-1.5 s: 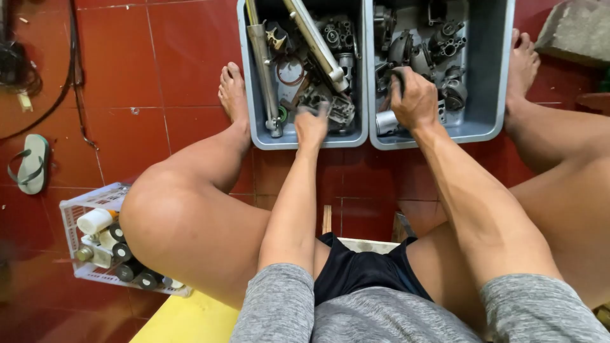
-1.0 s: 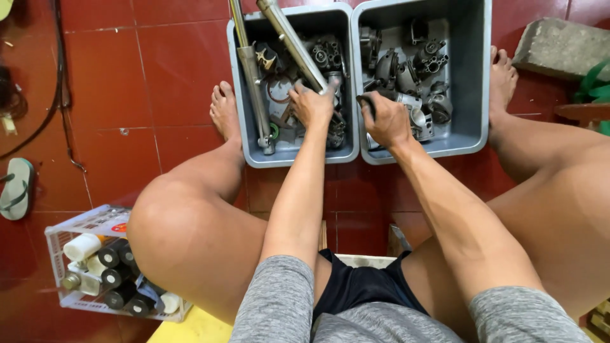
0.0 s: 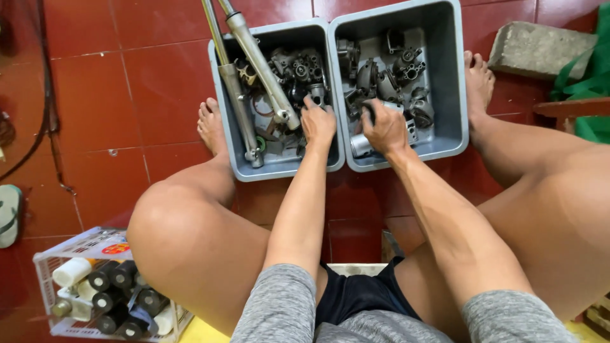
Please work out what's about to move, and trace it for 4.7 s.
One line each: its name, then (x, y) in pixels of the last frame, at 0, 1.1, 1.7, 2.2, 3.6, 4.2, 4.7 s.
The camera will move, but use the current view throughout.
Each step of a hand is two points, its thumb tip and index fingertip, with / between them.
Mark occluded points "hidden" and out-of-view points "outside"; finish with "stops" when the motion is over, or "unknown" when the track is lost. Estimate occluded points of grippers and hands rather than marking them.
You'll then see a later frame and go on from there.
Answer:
metal engine piston: (317, 94) (333, 231) outside outside outside outside outside
folded piece of sandpaper: (369, 112) (350, 326) outside outside outside outside outside
left hand: (326, 106)/(312, 99) (286, 190)/(322, 153) outside outside outside outside outside
right hand: (364, 110)/(366, 106) (347, 330)/(302, 301) outside outside outside outside outside

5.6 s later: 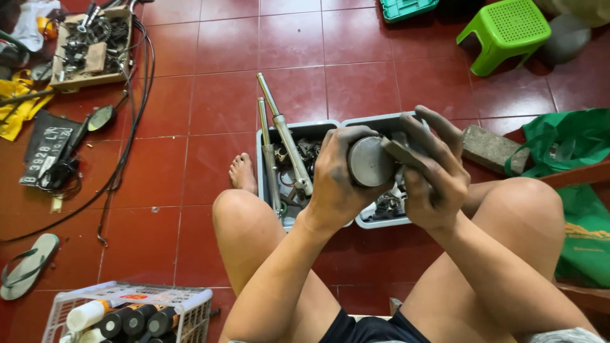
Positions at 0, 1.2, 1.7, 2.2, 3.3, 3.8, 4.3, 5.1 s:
metal engine piston: (370, 161) (365, 168) (360, 159) (365, 165) hidden (342, 152) (340, 151) (337, 149)
folded piece of sandpaper: (402, 155) (365, 158) (358, 161) (371, 142) (361, 154) (370, 141) (355, 156) (369, 138)
left hand: (404, 169)/(374, 134) (401, 180)/(374, 153) (389, 171)/(369, 148) (397, 183)/(367, 151) (388, 186)/(375, 163) (371, 165)/(351, 139) (381, 182)/(365, 150) (368, 171)/(346, 135)
right hand: (406, 178)/(385, 148) (363, 169)/(360, 174) (366, 185)/(360, 182) (376, 160)/(368, 159) (366, 180)/(358, 181) (369, 173)/(361, 170) (364, 188)/(354, 176) (373, 176)/(365, 167)

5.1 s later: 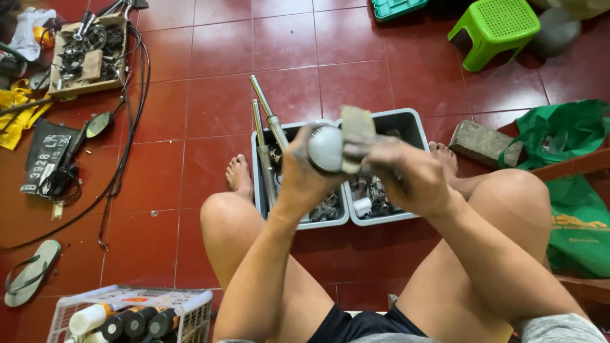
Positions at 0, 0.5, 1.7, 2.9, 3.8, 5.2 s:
metal engine piston: (327, 149) hidden (359, 179) (334, 160) (322, 145) (325, 152)
folded piece of sandpaper: (356, 136) (353, 149) (358, 148) (360, 136) (395, 159) (387, 151)
left hand: (359, 169)/(336, 134) (384, 193)/(364, 155) (379, 182)/(357, 148) (369, 181)/(345, 138) (343, 153)/(334, 121) (294, 121)/(318, 122)
right hand: (361, 173)/(353, 164) (367, 178)/(357, 175) (364, 169)/(361, 167) (372, 173)/(361, 177) (406, 114)/(404, 112) (372, 142)/(375, 132)

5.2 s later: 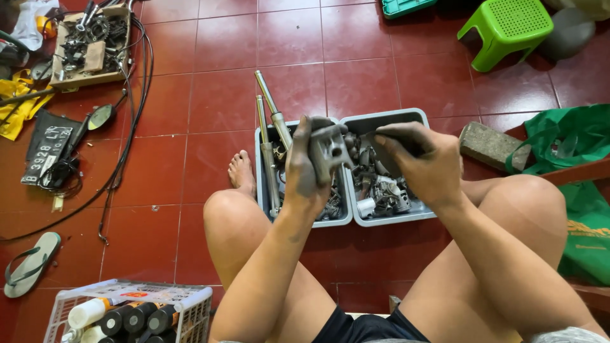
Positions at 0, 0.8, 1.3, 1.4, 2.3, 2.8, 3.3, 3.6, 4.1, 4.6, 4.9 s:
metal engine piston: (330, 151) (335, 146) (332, 150) (330, 150) (334, 148) (329, 151) (339, 150) (334, 144) (358, 154) (373, 167) (374, 165)
folded piece of sandpaper: (393, 151) (376, 155) (372, 160) (380, 181) (362, 163) (379, 158) (366, 162) (378, 160) (386, 165) (389, 155) (387, 152)
left hand: (299, 118)/(323, 120) (335, 133)/(342, 127) (326, 136)/(336, 134) (323, 136)/(335, 132) (328, 129)/(330, 128) (300, 116)/(319, 124) (319, 122)/(330, 128) (308, 123)/(330, 124) (347, 130)/(355, 124) (362, 143)/(362, 123) (362, 144)/(364, 113)
right hand: (378, 141)/(381, 131) (360, 149)/(351, 144) (362, 153)/(355, 150) (365, 168)/(359, 173) (357, 162)/(346, 157) (368, 154)/(361, 151) (366, 156)/(353, 151) (365, 159)/(356, 141) (380, 148)/(373, 134) (372, 163)/(367, 138) (377, 156)/(369, 139)

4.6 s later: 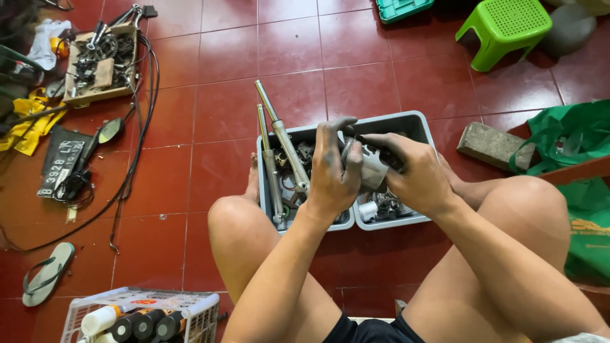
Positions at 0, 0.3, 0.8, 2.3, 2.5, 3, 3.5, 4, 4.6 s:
metal engine piston: (370, 167) (371, 164) (327, 129) (328, 130) (338, 140) (345, 148) (349, 142) (341, 132) (328, 119)
folded piece of sandpaper: (386, 154) (384, 152) (389, 152) (345, 144) (357, 149) (361, 151) (363, 150) (359, 130) (416, 91)
left hand: (358, 143)/(358, 124) (358, 144)/(359, 114) (308, 117)/(326, 116) (313, 125)/(331, 103) (322, 134)/(348, 123) (340, 142)/(363, 128) (330, 127)/(355, 123) (331, 112)/(343, 123) (345, 122)/(307, 98)
right hand: (370, 163)/(364, 139) (374, 156)/(366, 140) (374, 135)/(376, 132) (345, 151)/(341, 114) (360, 140)/(353, 125) (360, 140)/(371, 152) (357, 158)/(367, 159) (356, 142)/(362, 134) (423, 99)/(430, 76)

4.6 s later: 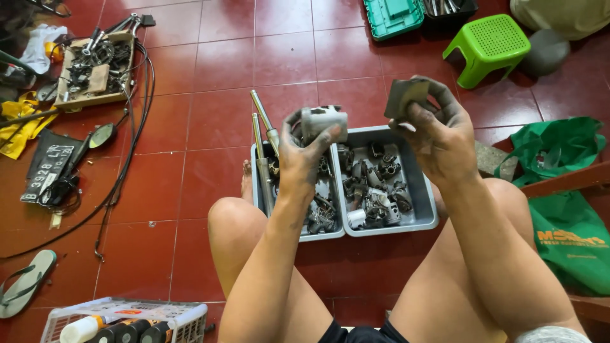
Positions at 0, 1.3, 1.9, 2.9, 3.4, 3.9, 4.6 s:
metal engine piston: (323, 125) (342, 154) (324, 150) (339, 156) (332, 139) (328, 155) (332, 140)
folded piece of sandpaper: (406, 99) (336, 131) (323, 140) (327, 133) (316, 149) (325, 138) (307, 161)
left hand: (340, 127)/(304, 104) (370, 164)/(353, 142) (363, 157)/(344, 131) (373, 168)/(359, 149) (365, 159)/(345, 137) (367, 159)/(351, 150) (314, 135)/(311, 126)
right hand: (413, 107)/(419, 86) (351, 149)/(334, 130) (341, 169)/(320, 149) (352, 158)/(331, 136) (344, 184)/(322, 162) (346, 167)/(327, 144) (336, 189)/(316, 165)

